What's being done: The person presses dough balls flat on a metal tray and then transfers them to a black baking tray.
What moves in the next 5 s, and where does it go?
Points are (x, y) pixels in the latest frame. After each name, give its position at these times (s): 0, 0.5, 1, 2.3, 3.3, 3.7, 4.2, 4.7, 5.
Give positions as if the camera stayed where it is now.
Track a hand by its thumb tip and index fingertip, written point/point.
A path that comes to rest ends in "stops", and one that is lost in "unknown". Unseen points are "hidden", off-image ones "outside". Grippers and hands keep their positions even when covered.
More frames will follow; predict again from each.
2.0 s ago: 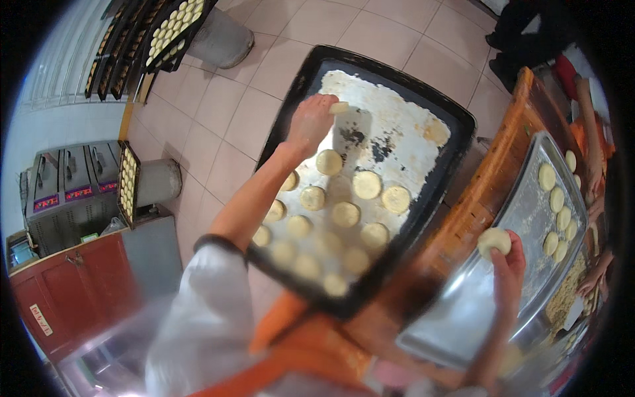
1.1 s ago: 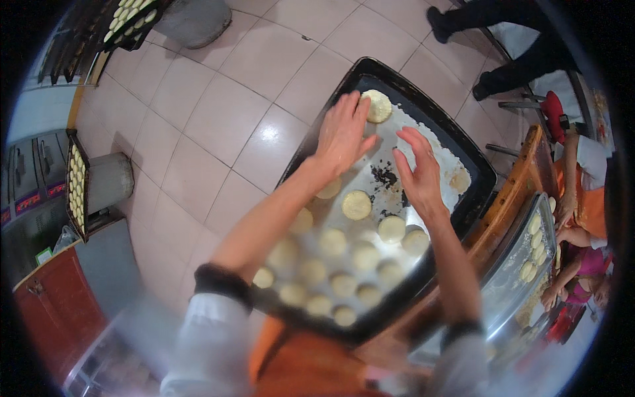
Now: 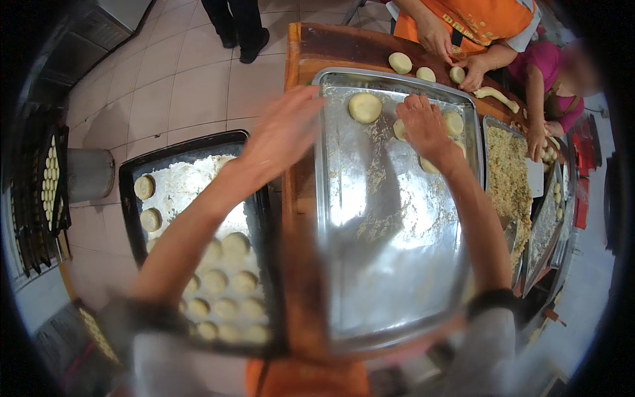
round pale dough piece: (365, 107) (368, 106) (199, 202) (172, 222) stops
round pale dough piece: (406, 129) (423, 192) (382, 222) (172, 182) (166, 186) stops
round pale dough piece: (430, 162) (430, 162) (430, 162) (430, 162) (356, 245) (209, 214) (202, 216) stops
round pale dough piece: (427, 120) (427, 120) (427, 120) (427, 120) (435, 117) (440, 116) (300, 176) (188, 178) (188, 178)
left hand: (308, 125)/(316, 97) (362, 109)/(361, 104) (210, 209)/(198, 193) (185, 184)/(177, 171) (351, 219)/(371, 222) (226, 218)/(206, 197) (215, 226)/(190, 209) (222, 264)/(203, 247) (231, 256)/(217, 234)
right hand: (409, 123)/(403, 109) (423, 200)/(429, 173) (386, 228)/(382, 202) (292, 212)/(286, 194) (446, 120)/(440, 97) (450, 117)/(441, 100) (319, 178)/(304, 150) (225, 206)/(219, 197) (247, 251)/(235, 236)

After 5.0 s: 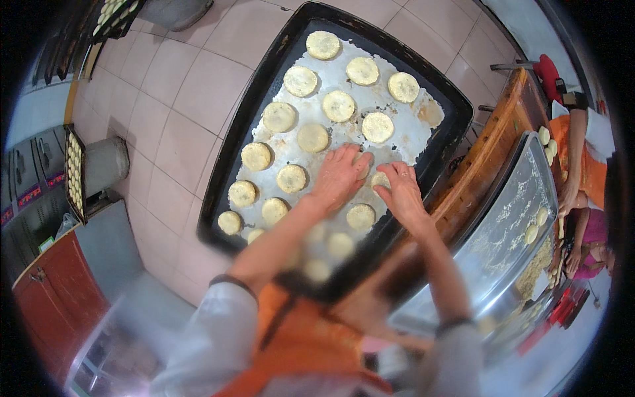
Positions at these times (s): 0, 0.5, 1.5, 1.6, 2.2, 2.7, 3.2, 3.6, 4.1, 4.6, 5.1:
round pale dough piece: (531, 233) (531, 233) (523, 235) (521, 228) (412, 151) (406, 147) (409, 151) stops
round pale dough piece: (542, 216) (542, 216) (542, 216) (542, 216) (542, 216) (540, 217) (533, 216) (494, 193) (430, 117) stops
left hand: (360, 183)/(369, 154) (383, 148)/(386, 118) (391, 154)/(398, 131) (385, 182)/(396, 158) (395, 193)/(402, 168) (409, 164)/(419, 151) (394, 174)/(413, 155) (386, 233)/(396, 216) (332, 238)/(337, 219) (220, 187)/(216, 176) (227, 176)/(220, 181)
right hand: (380, 189)/(381, 168) (465, 199)/(469, 186) (522, 242)/(526, 235) (516, 232)/(522, 223) (427, 173)/(430, 164) (534, 213)/(541, 205) (534, 222)/(538, 212) (497, 202)/(504, 188) (436, 126)/(440, 110) (408, 230)/(420, 221) (394, 237)/(404, 232)

